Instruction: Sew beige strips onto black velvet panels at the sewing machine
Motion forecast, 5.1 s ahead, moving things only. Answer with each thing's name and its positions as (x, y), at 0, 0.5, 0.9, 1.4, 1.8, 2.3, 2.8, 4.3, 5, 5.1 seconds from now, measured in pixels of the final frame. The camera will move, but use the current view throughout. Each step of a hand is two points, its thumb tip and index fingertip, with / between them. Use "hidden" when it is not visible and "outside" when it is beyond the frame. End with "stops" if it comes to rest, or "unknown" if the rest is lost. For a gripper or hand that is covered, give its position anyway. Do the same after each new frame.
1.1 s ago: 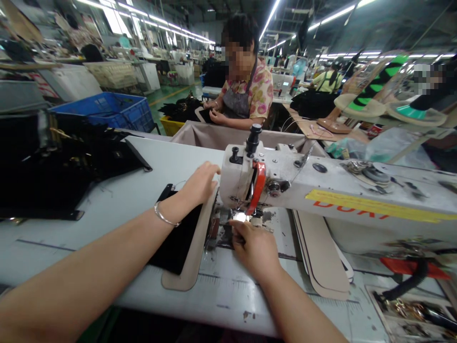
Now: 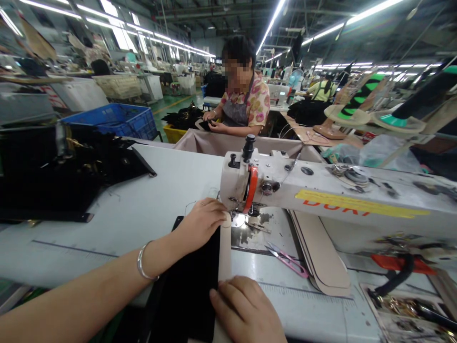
black velvet panel with beige strip attached: (193, 281) (193, 283) (206, 276) (208, 259) (207, 261) (209, 262) (210, 259) (213, 248) (216, 242) (215, 237)
left hand: (223, 220)/(227, 222) (220, 220)/(227, 215) (222, 248)/(232, 236) (223, 223)/(229, 216) (224, 228)/(230, 220) (223, 228)/(230, 222) (225, 225)/(231, 220) (211, 300)/(228, 293) (225, 254)/(237, 243) (225, 250)/(237, 240)

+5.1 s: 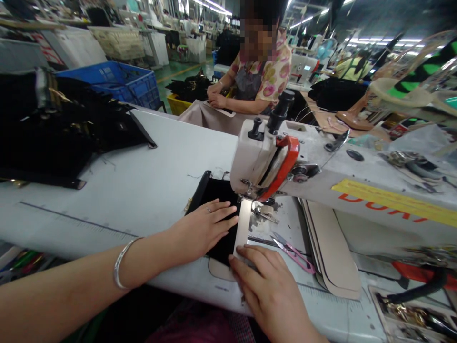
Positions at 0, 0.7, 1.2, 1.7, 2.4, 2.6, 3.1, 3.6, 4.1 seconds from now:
black velvet panel with beige strip attached: (216, 221) (218, 213) (219, 204) (220, 184) (220, 174) (220, 172) (219, 170) (219, 167) (174, 207)
left hand: (225, 235)/(239, 226) (217, 252)/(228, 256) (217, 244)/(229, 247) (224, 220)/(234, 221) (229, 201)/(237, 205) (229, 200)/(236, 205) (227, 199)/(235, 205) (227, 193)/(235, 195) (154, 201)/(160, 191)
right hand: (241, 273)/(230, 260) (242, 266)/(232, 254) (245, 259)/(233, 247) (243, 239)/(237, 225) (243, 224)/(240, 207) (243, 224)/(239, 207) (242, 224)/(238, 208) (245, 222)/(238, 210) (188, 252)/(180, 233)

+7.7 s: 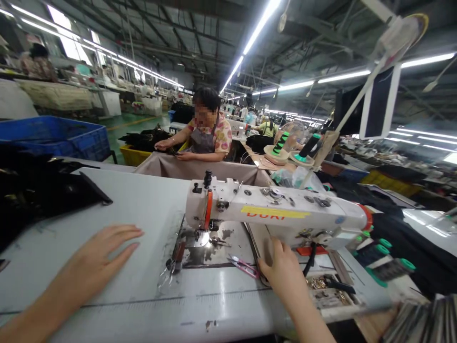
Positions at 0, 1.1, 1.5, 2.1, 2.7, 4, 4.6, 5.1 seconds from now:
beige rounded strip: (263, 245) (200, 300) (188, 299) (189, 294) (189, 273) (196, 292) stops
black velvet panel with zipper: outside outside outside outside outside (157, 313) (163, 312) (165, 309)
left hand: (144, 246)/(150, 234) (188, 268)/(198, 258) (189, 275)/(199, 251) (191, 269)/(200, 247) (141, 239)/(145, 226) (184, 243)/(188, 243) (192, 239)/(196, 240) (194, 250)/(198, 247)
right hand: (264, 257)/(272, 240) (213, 326)/(212, 293) (208, 315)/(200, 288) (208, 303)/(202, 279) (201, 276)/(197, 261) (206, 262)/(196, 250) (208, 261)/(200, 242) (207, 262)/(198, 248)

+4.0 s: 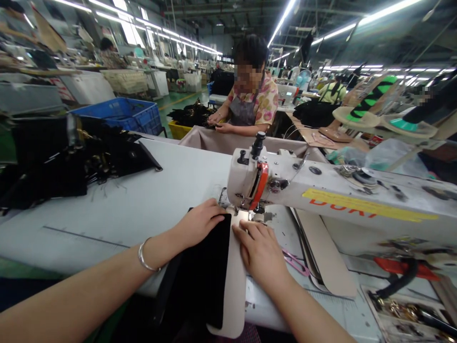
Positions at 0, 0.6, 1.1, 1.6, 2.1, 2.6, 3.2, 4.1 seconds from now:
beige rounded strip: (236, 276) (238, 278) (238, 279) (238, 276) (240, 259) (240, 238) (243, 216) (240, 216)
black velvet panel with zipper: (199, 272) (203, 273) (205, 272) (205, 271) (212, 241) (214, 222) (218, 199) (218, 189)
left hand: (222, 217)/(227, 218) (230, 215)/(234, 216) (232, 227)/(236, 224) (227, 249)/(238, 238) (220, 286)/(235, 281) (219, 259)/(235, 261) (227, 230)/(236, 232) (231, 213)/(237, 217)
right hand: (244, 242)/(234, 227) (246, 241)/(238, 219) (245, 242)/(236, 225) (246, 243)/(237, 226) (247, 241)/(238, 224) (247, 241)/(238, 224) (248, 242)/(238, 225) (246, 236)/(238, 218)

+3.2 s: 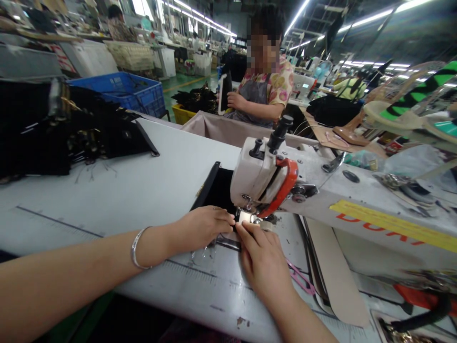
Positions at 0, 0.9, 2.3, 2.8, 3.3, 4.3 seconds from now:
black velvet panel with zipper: (216, 192) (218, 181) hidden hidden hidden hidden
beige rounded strip: (336, 273) (336, 273) (326, 254) (279, 295) (223, 287) (227, 258)
black velvet panel with zipper: (129, 140) (129, 140) (129, 140) (129, 140) (129, 140) (111, 137)
left hand: (224, 231)/(233, 234) (230, 211)/(236, 217) unknown
right hand: (247, 247)/(237, 226) (244, 240)/(237, 219) (323, 272)/(338, 255) (307, 331)/(321, 285) (245, 287)/(239, 258) (239, 266)/(238, 261)

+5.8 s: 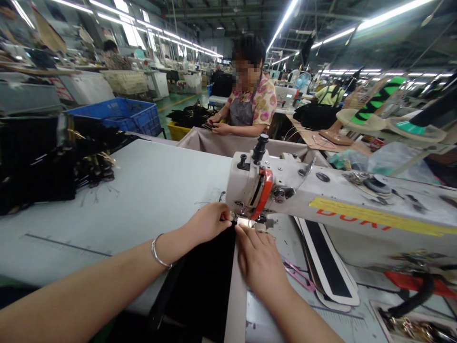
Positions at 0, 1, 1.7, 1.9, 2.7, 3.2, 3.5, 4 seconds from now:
beige rounded strip: (238, 291) (240, 289) (239, 284) (238, 280) (239, 243) (241, 226) stops
black velvet panel with zipper: (201, 286) (203, 284) (208, 269) (209, 254) (213, 217) (215, 199) (215, 192) (216, 189)
left hand: (227, 222)/(228, 223) (230, 241)/(236, 235) (218, 273)/(237, 265) (223, 280)/(237, 267) (220, 259)/(234, 261) (228, 234)/(236, 237) (229, 223)/(237, 227) (228, 218)/(236, 224)

